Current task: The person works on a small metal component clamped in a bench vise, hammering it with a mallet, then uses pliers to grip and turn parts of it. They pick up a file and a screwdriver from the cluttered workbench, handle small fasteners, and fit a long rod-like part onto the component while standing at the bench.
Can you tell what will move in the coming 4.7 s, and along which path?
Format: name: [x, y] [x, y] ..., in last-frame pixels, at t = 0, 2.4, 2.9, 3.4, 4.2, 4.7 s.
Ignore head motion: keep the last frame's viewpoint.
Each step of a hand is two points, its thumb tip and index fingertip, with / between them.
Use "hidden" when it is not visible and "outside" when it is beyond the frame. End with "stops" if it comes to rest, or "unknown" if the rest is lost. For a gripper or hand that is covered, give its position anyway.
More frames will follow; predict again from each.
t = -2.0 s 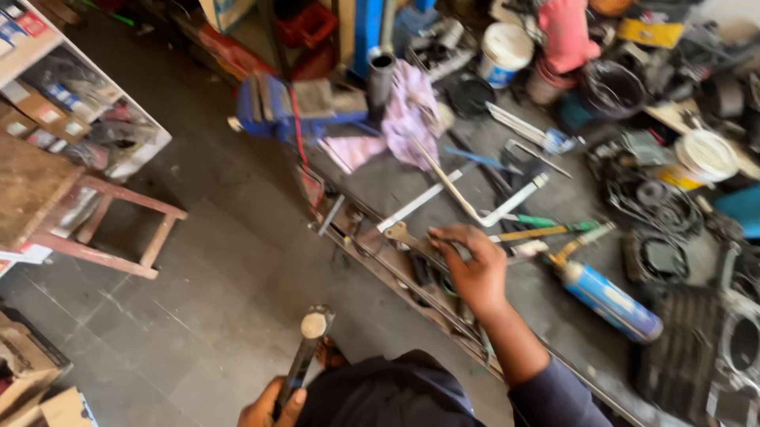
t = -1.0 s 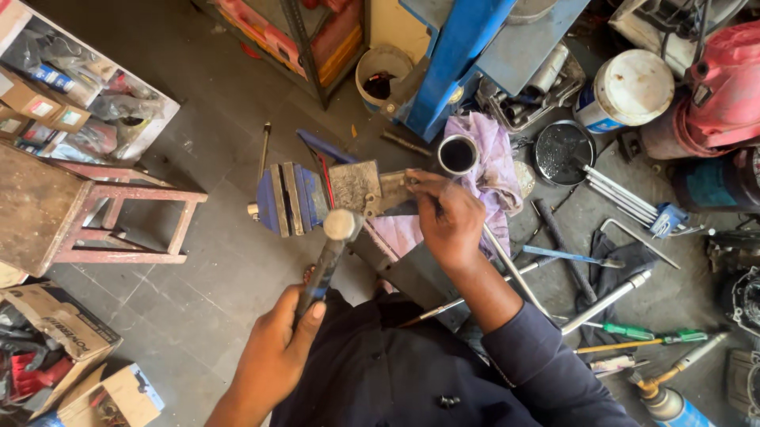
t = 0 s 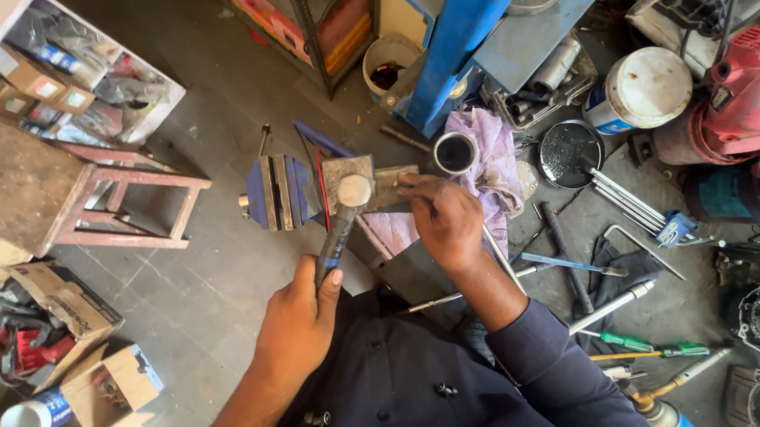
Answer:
small flat metal lever with shaft: [389, 192] hidden hidden hidden [402, 213] [405, 208]
pliers with faded pink-red handles: hidden outside outside outside [499, 278] [466, 254]
right hand: [415, 191]/[415, 191] outside outside outside [497, 319]/[480, 276] [473, 292]/[455, 261]

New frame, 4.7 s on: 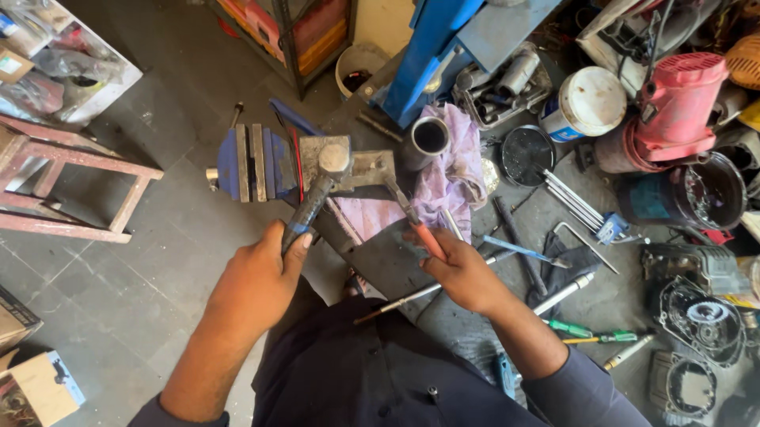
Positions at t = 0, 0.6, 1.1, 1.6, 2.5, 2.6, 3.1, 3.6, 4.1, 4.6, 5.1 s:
hammer with black and blue handle: [311, 202] [311, 202] [285, 205] [179, 293] [310, 224] [307, 193] [271, 251] [201, 284] [51, 354] [274, 176] [297, 192]
small flat metal lever with shaft: [368, 177] [364, 179] [356, 180] stops
pliers with faded pink-red handles: [420, 230] [410, 228] [402, 235] [397, 234] [390, 237] [392, 236] [388, 235] [389, 233] [391, 234] [390, 235] [396, 229]
left hand: [307, 239]/[284, 248] [305, 238]/[285, 244] [292, 263]/[292, 255] [258, 308]/[271, 288] [322, 257]/[305, 264] [312, 250]/[299, 262] [327, 268]/[305, 261] [217, 348]/[234, 293] [183, 327]/[211, 298] [271, 269]/[270, 268] [300, 247]/[283, 255]
right hand: [425, 265]/[410, 237] [415, 267]/[409, 236] [401, 274]/[394, 252] [396, 273]/[392, 252] [392, 277]/[390, 255] [393, 274]/[390, 249] [391, 272]/[391, 254] [390, 273]/[390, 260] stops

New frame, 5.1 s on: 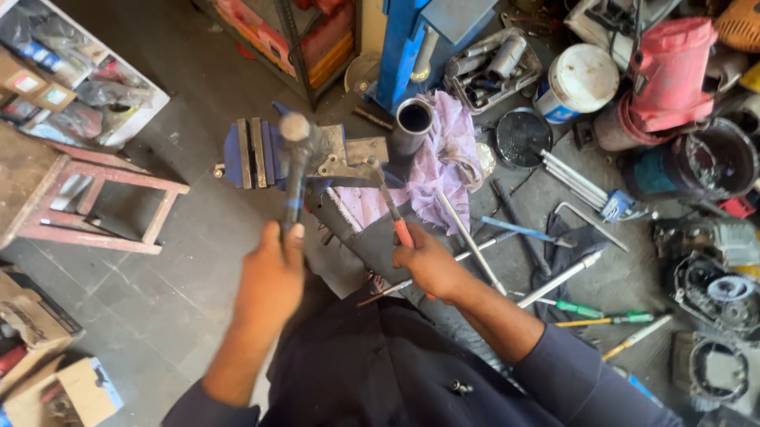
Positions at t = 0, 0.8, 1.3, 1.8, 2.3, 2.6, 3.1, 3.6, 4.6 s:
hammer with black and blue handle: [294, 180] [274, 138] [300, 179] [318, 189] [224, 160] [309, 199] [272, 187] [47, 273] [295, 289]
small flat metal lever with shaft: [350, 171] [350, 172] [356, 176] [355, 176] [354, 177] [358, 182] [355, 183] [350, 178] [380, 189]
pliers with faded pink-red handles: [395, 216] [395, 222] [398, 223] [397, 224] [395, 234] [394, 239] [391, 244] [386, 237] [416, 247]
left hand: [299, 231]/[284, 242] [260, 250]/[252, 243] [300, 237]/[289, 246] [315, 232]/[296, 236] [236, 239]/[239, 243] [296, 239]/[282, 234] [256, 234]/[250, 217] [187, 225]/[208, 215] [280, 314]/[272, 312]
right hand: [395, 257]/[396, 246] [395, 262]/[397, 247] [399, 262]/[401, 251] [401, 266]/[400, 252] [395, 274]/[394, 260] [390, 279]/[391, 264] [385, 284]/[389, 274] [381, 272]/[384, 263] [418, 268]/[431, 248]

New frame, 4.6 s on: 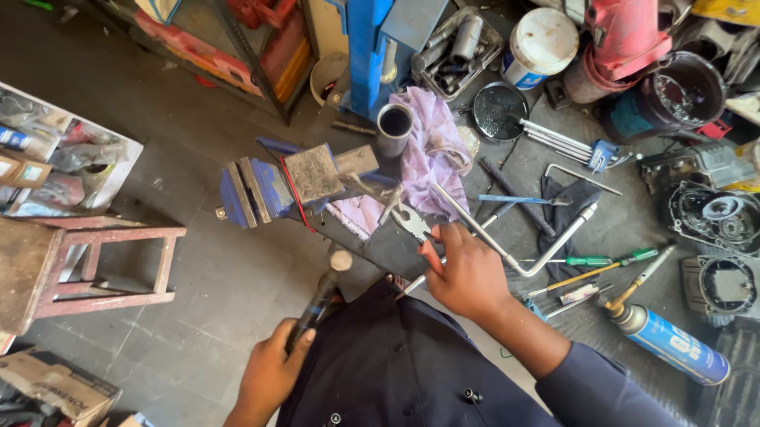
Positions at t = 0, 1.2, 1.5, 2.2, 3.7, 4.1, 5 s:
hammer with black and blue handle: [317, 305] [297, 285] [317, 290] [381, 251] hidden hidden hidden
small flat metal lever with shaft: [375, 193] [361, 193] [411, 220] [442, 220] outside outside outside
pliers with faded pink-red handles: [423, 240] [422, 218] [462, 231] [494, 237] outside outside outside
left hand: [310, 333]/[301, 332] [293, 326]/[283, 331] [307, 329]/[298, 328] [353, 283]/[347, 260] outside outside outside
right hand: [429, 259]/[437, 237] [428, 222]/[442, 204] [466, 235]/[480, 222] [503, 240]/[522, 231] outside outside outside

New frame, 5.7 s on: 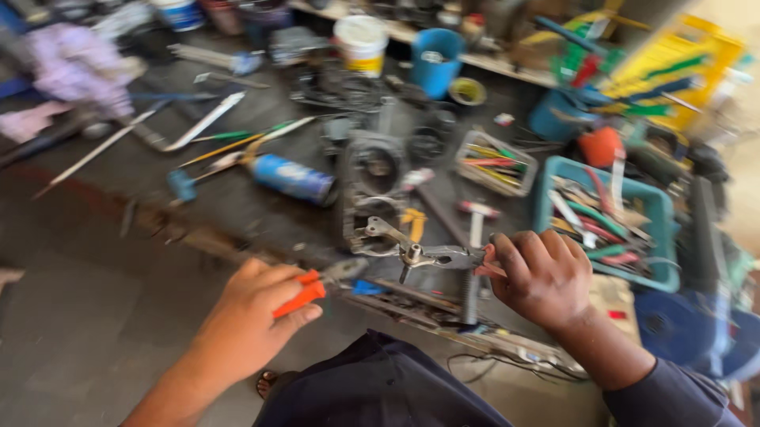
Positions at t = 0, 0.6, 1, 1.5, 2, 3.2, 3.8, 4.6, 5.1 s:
hammer with black and blue handle: hidden [38, 139] [38, 139] [38, 139] [38, 139] [38, 139] [47, 139] [21, 200] outside
small flat metal lever with shaft: [397, 240] [34, 270] outside outside outside outside outside outside outside
pliers with faded pink-red handles: [473, 259] [108, 256] [8, 198] outside outside [1, 141] [30, 131] [1, 128] [19, 128]
pliers with bright orange handles: [315, 285] outside outside outside outside outside [38, 131] stops
left hand: [310, 315]/[309, 290] outside outside outside outside outside outside outside outside
right hand: [485, 256]/[495, 241] [124, 250]/[122, 229] [20, 192]/[13, 166] outside outside outside/[1, 175] [18, 151]/[37, 160] outside [12, 154]/[22, 156]

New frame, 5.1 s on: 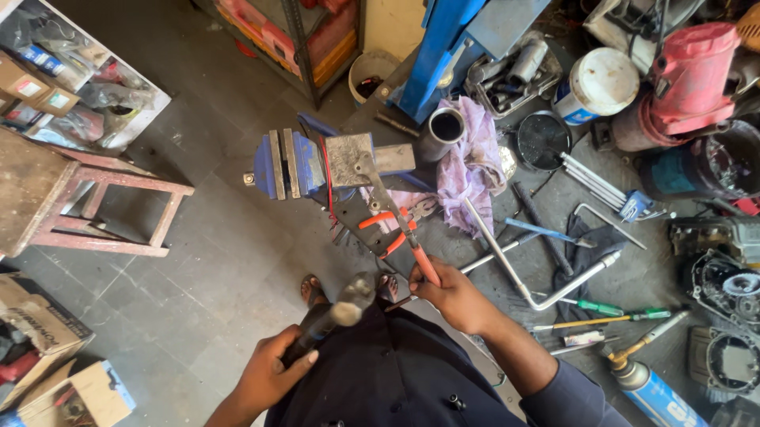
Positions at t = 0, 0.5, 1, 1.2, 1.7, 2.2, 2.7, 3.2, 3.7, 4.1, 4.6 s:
hammer with black and blue handle: [323, 324] [320, 203] [323, 184] [238, 178] [350, 173] [311, 165] [346, 174] [352, 193] [321, 250] [437, 259] [460, 247]
small flat metal lever with shaft: [372, 177] [368, 178] [367, 179] [367, 180] [368, 180] [370, 182] [374, 179] [372, 187] [405, 204] [569, 250] [542, 251]
pliers with faded pink-red handles: [416, 249] [406, 249] [400, 253] [402, 254] [403, 254] [405, 256] [407, 253] [404, 258] [445, 281] [576, 349] [555, 348]
left hand: [315, 351]/[306, 341] [322, 266]/[312, 257] [328, 234]/[310, 237] [317, 261]/[290, 240] [345, 249]/[325, 228] [316, 254]/[294, 235] [343, 244]/[319, 233] [349, 244]/[328, 238] [325, 287]/[311, 278] [407, 281]/[406, 255] [469, 283]/[464, 260]
right hand: [414, 290]/[415, 289] [410, 297]/[405, 293] [405, 303]/[402, 300] [404, 303]/[401, 298] [407, 304]/[402, 298] [408, 305]/[404, 301] [412, 303]/[405, 299] [412, 304]/[409, 301] [455, 331]/[450, 324] [608, 408]/[593, 405] [587, 391]/[569, 391]

